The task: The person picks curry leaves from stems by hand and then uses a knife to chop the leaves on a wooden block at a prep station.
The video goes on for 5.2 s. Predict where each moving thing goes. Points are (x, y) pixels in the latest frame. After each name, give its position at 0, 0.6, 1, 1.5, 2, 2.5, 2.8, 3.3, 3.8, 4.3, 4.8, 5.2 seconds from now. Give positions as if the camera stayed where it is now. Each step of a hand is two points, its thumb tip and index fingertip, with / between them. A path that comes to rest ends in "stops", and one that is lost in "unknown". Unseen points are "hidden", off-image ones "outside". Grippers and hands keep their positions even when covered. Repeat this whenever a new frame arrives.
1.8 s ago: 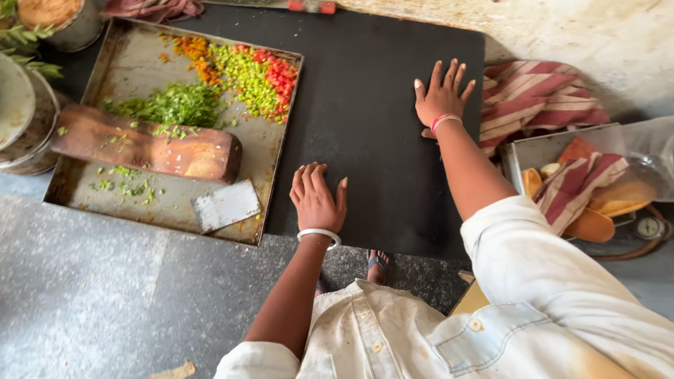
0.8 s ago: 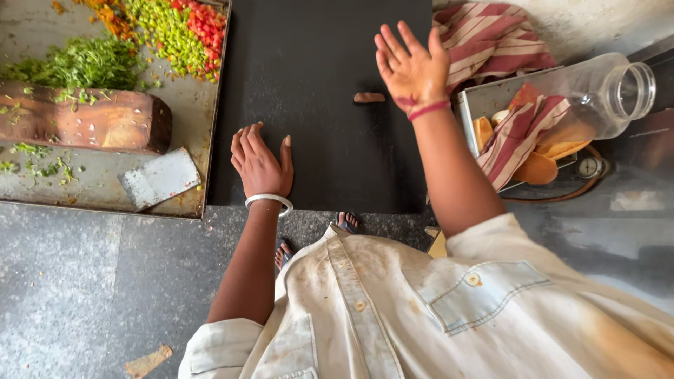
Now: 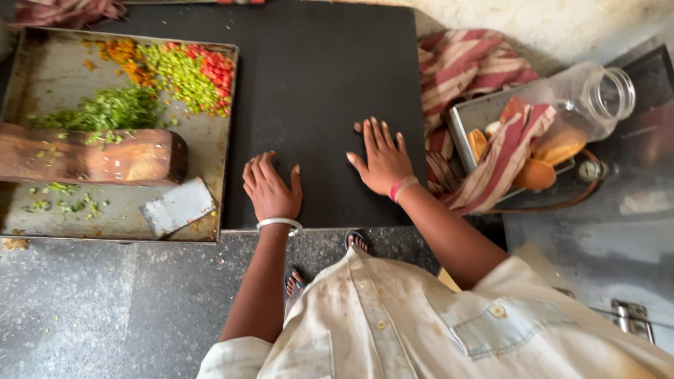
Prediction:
small brown roll of food residue: (360, 126) (367, 129) (371, 131) (377, 134) hidden hidden hidden hidden hidden hidden hidden hidden
left hand: (296, 169)/(270, 153) (300, 159)/(268, 145) (299, 162)/(269, 146) (288, 158)/(258, 144) (250, 253)/(235, 248) (121, 370)/(103, 364) outside outside outside outside outside outside
right hand: (350, 154)/(366, 121) (325, 78)/(329, 49) (331, 58)/(328, 30) (383, 143)/(391, 110) (343, 167)/(325, 160) (103, 338)/(104, 356) (47, 375)/outside outside outside outside outside outside

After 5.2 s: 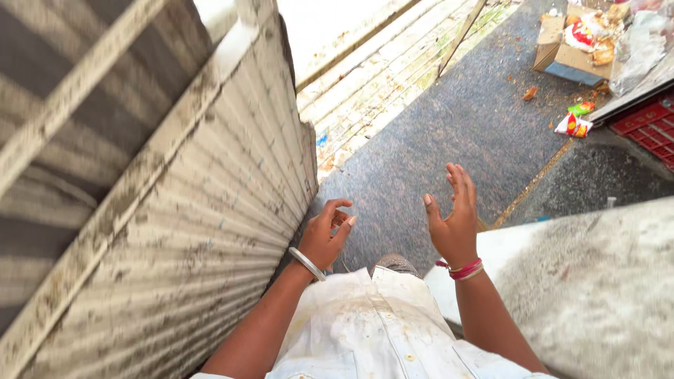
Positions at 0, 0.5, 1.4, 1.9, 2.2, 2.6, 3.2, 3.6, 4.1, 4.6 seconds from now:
left hand: (350, 219)/(346, 205) (294, 358)/(280, 348) (351, 189)/(345, 185) (281, 308)/(275, 305) outside outside (565, 336)/(570, 343) (522, 298)/(519, 299) outside outside
right hand: (425, 199)/(447, 167) (349, 235)/(346, 218) (447, 159)/(437, 142) (317, 162)/(298, 149) outside outside outside outside outside outside

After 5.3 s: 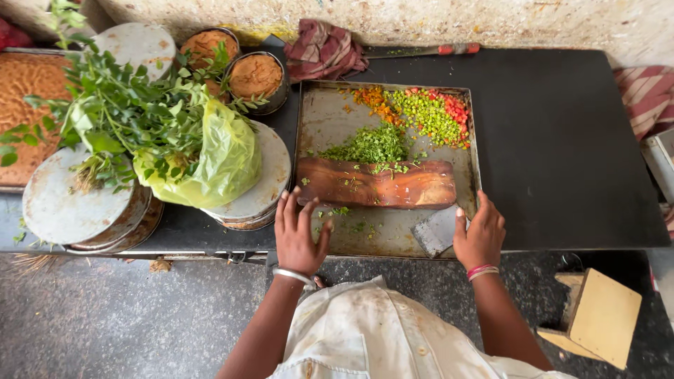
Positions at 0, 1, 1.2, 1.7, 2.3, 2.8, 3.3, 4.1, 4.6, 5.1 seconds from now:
left hand: (325, 223)/(315, 207) (344, 209)/(316, 176) (344, 208)/(316, 176) (336, 207)/(309, 180) (337, 207)/(310, 182) (329, 210)/(299, 186) (339, 205)/(308, 181) (339, 205)/(310, 181) (335, 205)/(308, 180) (332, 207)/(313, 186)
right hand: (460, 215)/(482, 193) (461, 208)/(487, 185) (460, 210)/(486, 187) (461, 210)/(484, 186) (483, 185)/(478, 169) (482, 176)/(443, 174) (489, 157)/(455, 160) (473, 185)/(442, 185) (467, 187)/(438, 187) (439, 199)/(418, 183)

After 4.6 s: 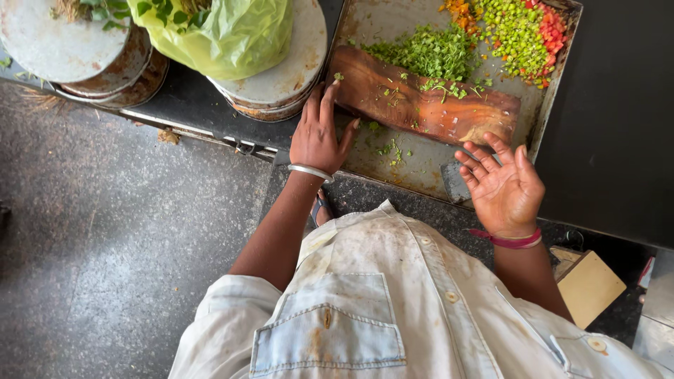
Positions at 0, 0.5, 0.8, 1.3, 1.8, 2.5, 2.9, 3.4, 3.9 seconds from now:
right hand: (525, 147)/(487, 137) (491, 152)/(470, 125) (460, 150)/(455, 122) (459, 156)/(543, 108) (513, 163)/(567, 140) (502, 169)/(552, 146) (503, 168)/(551, 144) (501, 165)/(547, 142) (500, 165)/(542, 141)

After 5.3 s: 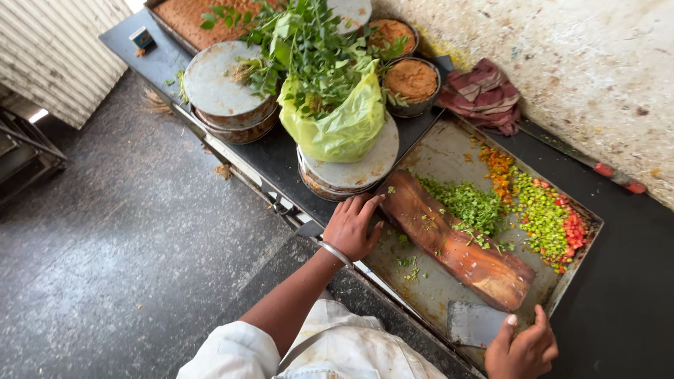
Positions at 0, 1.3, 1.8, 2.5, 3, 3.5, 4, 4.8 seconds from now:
bunch of curry leaf stems: (303, 51) (303, 51) (303, 51) (278, 85) (301, 114) (327, 127) (320, 113) (92, 85)
left hand: (380, 226)/(382, 195) (276, 154)/(281, 161) (324, 115)/(325, 69) (308, 191)/(315, 178) (304, 224)/(324, 199) (259, 168)/(280, 174) (306, 109)/(312, 118) (30, 92)/(34, 94)
right hand: (509, 321)/(535, 315) (364, 183)/(386, 165) (409, 233)/(428, 217) (371, 152)/(375, 138) (292, 124)/(297, 92) (319, 112)/(321, 100) (303, 132)/(309, 107) (81, 104)/(71, 98)

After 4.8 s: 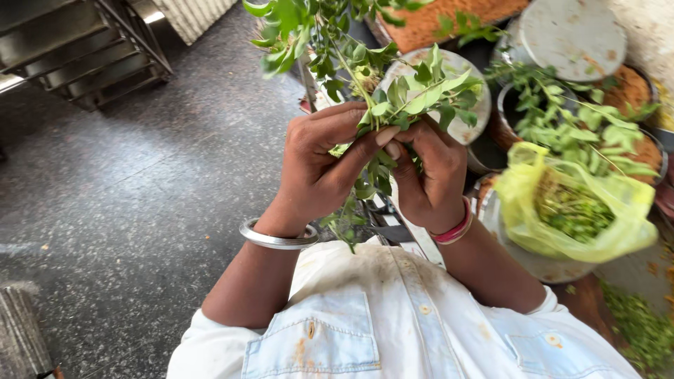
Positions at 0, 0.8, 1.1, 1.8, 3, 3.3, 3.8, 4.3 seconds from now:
bunch of curry leaf stems: (363, 89) outside (236, 9) (331, 76) (351, 65) (340, 64) (312, 50) (274, 35)
small handful of curry leaves: hidden (334, 113) (380, 108) hidden (373, 154) (369, 150) (349, 142) (366, 151)
left hand: (384, 133)/(389, 138) outside (243, 26)/(257, 29) (343, 109)/(328, 110) (327, 89)/(334, 77) (327, 93)/(329, 82) (307, 70)/(309, 64) (277, 42)/(276, 41)
right hand: (397, 143)/(389, 133) (332, 93)/(334, 116) (376, 76)/(375, 99) (340, 95)/(354, 83) (344, 107)/(333, 119) (346, 102)/(331, 114) (334, 96)/(321, 103) (352, 109)/(350, 123)

